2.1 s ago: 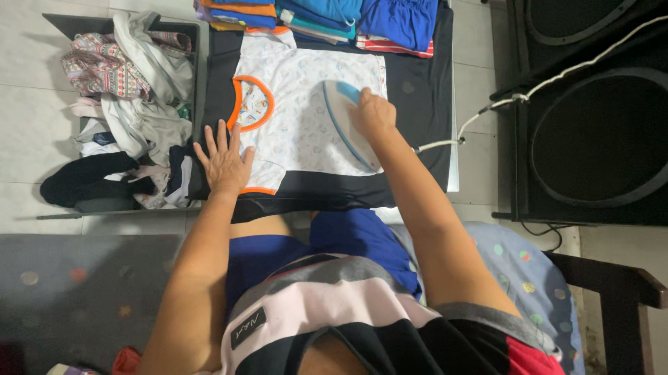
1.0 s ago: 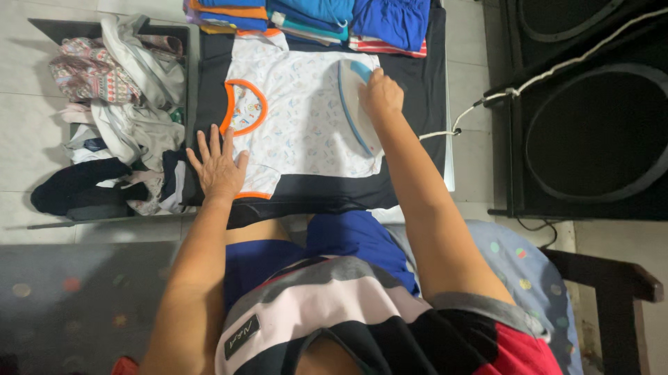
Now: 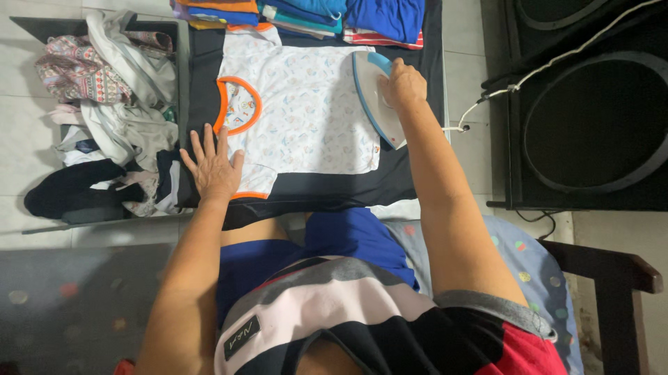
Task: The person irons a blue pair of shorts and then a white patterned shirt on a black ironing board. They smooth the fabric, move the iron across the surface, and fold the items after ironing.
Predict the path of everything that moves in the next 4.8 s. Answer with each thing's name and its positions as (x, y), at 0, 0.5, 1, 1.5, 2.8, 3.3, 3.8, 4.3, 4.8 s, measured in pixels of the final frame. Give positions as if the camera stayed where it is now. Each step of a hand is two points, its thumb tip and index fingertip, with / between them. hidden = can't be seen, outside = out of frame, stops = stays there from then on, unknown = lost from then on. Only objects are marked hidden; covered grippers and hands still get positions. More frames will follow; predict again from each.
blue and white iron: (380, 96) (372, 92) (345, 80) (320, 77) (372, 106) (323, 101) (298, 96) (339, 91) (373, 111)
right hand: (379, 78)/(397, 69) (370, 78)/(385, 61) (340, 72)/(353, 50) (314, 71)/(323, 49) (369, 99)/(381, 81) (317, 96)/(327, 79) (292, 94)/(300, 76) (331, 76)/(345, 59) (371, 103)/(383, 86)

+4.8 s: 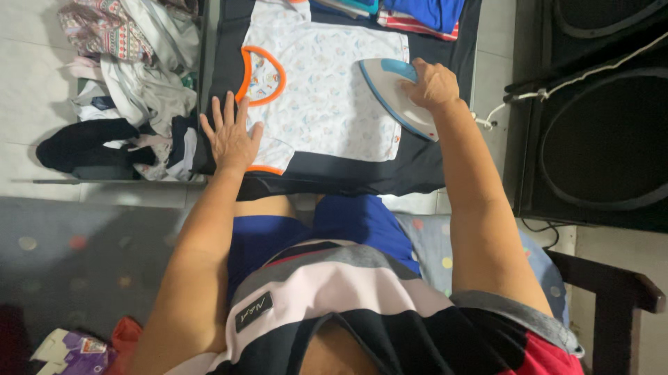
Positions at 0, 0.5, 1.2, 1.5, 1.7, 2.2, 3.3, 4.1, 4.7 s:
blue and white iron: (401, 95) (378, 100) (330, 98) (358, 100) (387, 112) (364, 121) (338, 120) (362, 133) (330, 130)
left hand: (261, 127)/(246, 98) (262, 125)/(246, 96) (259, 124)/(244, 96) (258, 125)/(243, 97) (257, 125)/(241, 97) (251, 118)/(233, 93) (252, 120)/(239, 111) (248, 116)/(241, 118) (244, 117)/(239, 119)
right hand: (401, 85)/(415, 69) (375, 95)/(386, 79) (325, 95)/(335, 78) (353, 92)/(363, 71) (382, 106)/(395, 92) (362, 118)/(374, 103) (334, 117)/(345, 100) (360, 136)/(368, 117) (327, 130)/(334, 112)

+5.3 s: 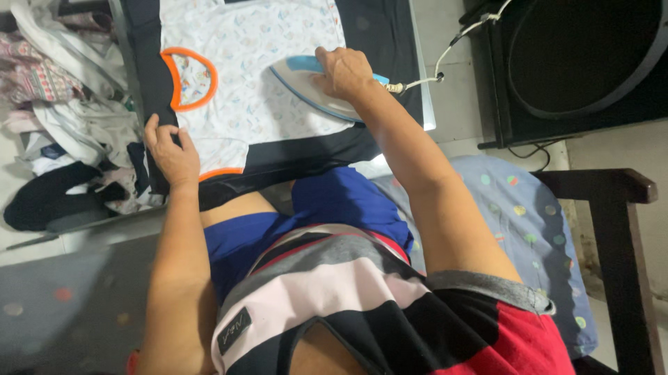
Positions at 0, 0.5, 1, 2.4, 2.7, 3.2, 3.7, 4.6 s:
blue and white iron: (317, 86) (253, 79) (256, 116) (273, 113) (306, 114) (269, 128) (248, 142) (258, 136)
left hand: (184, 130)/(177, 132) (181, 129)/(176, 129) (167, 126)/(167, 120) (162, 122)/(173, 121) (167, 124)/(174, 122) (160, 126)/(171, 123) (153, 125)/(165, 117) (169, 123)/(174, 118)
right hand: (313, 77)/(325, 60) (250, 76)/(256, 44) (251, 116)/(256, 96) (273, 112)/(275, 91) (303, 113)/(306, 92) (265, 128)/(263, 98) (241, 150)/(238, 130) (260, 144)/(255, 125)

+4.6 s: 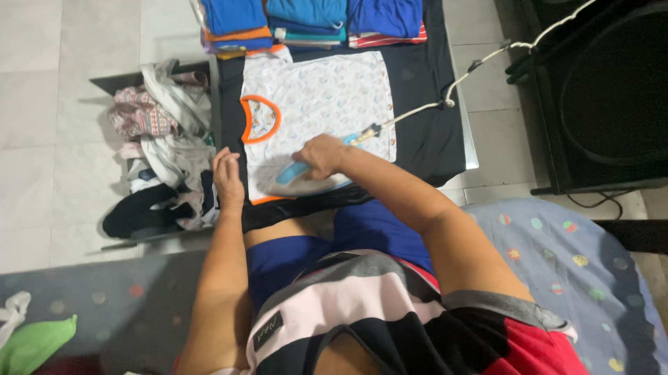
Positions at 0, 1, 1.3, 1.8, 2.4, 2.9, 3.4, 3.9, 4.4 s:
blue and white iron: (305, 173) (314, 107) (329, 110) (415, 77) (317, 106) (304, 117) (301, 109) stops
white patterned shirt with orange trim: (316, 115) (304, 136) (307, 136) (305, 139) (310, 155) (317, 154) stops
left hand: (234, 161)/(238, 157) (292, 173)/(283, 153) (308, 182)/(308, 162) (362, 168)/(364, 155) (344, 186)/(346, 179) (282, 166)/(261, 145) (279, 166)/(261, 144) stops
right hand: (306, 179)/(303, 163) (310, 103)/(317, 81) (327, 103)/(327, 80) (409, 66)/(423, 42) (312, 105)/(317, 80) (295, 106)/(302, 92) (289, 97)/(299, 84) stops

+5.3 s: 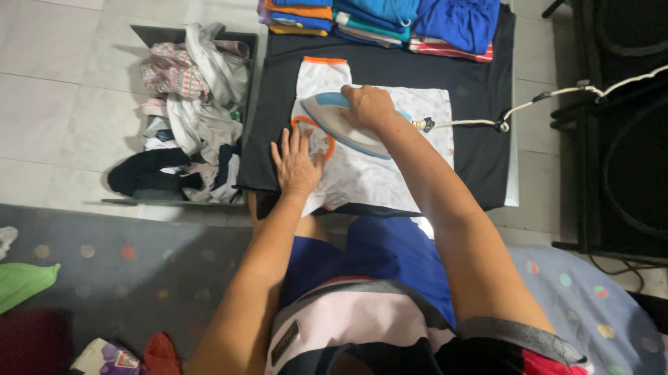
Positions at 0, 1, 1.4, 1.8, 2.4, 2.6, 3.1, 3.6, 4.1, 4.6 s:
blue and white iron: (345, 122) (344, 109) (339, 104) (348, 103) (394, 133) (416, 135) (459, 134) (420, 162) (399, 158) (448, 141)
right hand: (341, 112)/(347, 95) (343, 99)/(350, 81) (335, 98)/(342, 81) (341, 87)/(352, 74) (386, 121)/(396, 107) (410, 120)/(424, 109) (455, 120)/(472, 112) (410, 161)/(416, 142) (382, 155)/(391, 138) (442, 126)/(457, 119)

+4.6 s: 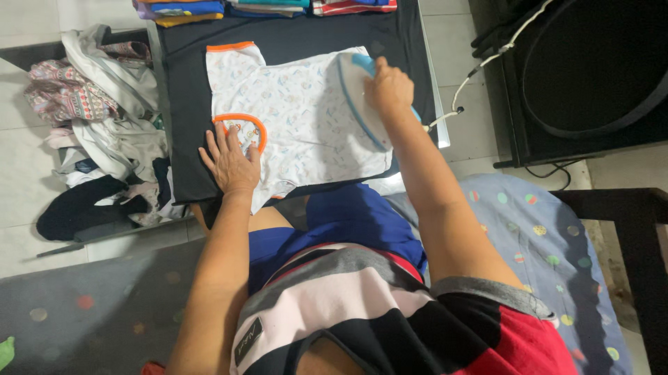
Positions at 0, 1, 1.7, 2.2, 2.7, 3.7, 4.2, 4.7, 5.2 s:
blue and white iron: (366, 99) (402, 83) (421, 79) (421, 79) (401, 82) (336, 109) (301, 103) (294, 98) (323, 74)
white patterned shirt with orange trim: (296, 125) (297, 129) (288, 108) (281, 72) (286, 101) stops
left hand: (254, 147)/(231, 126) (234, 132)/(221, 123) (186, 32)/(177, 16) (194, 124)/(191, 107) (229, 196)/(225, 188) (259, 143)/(252, 127) (227, 124)/(208, 104) stops
right hand: (366, 79)/(379, 68) (397, 60)/(419, 28) (354, 31)/(350, 30) (371, 96)/(361, 84) (406, 76)/(425, 60) (340, 102)/(339, 82) (301, 99)/(306, 83) (292, 87)/(304, 70) (322, 56)/(334, 46)

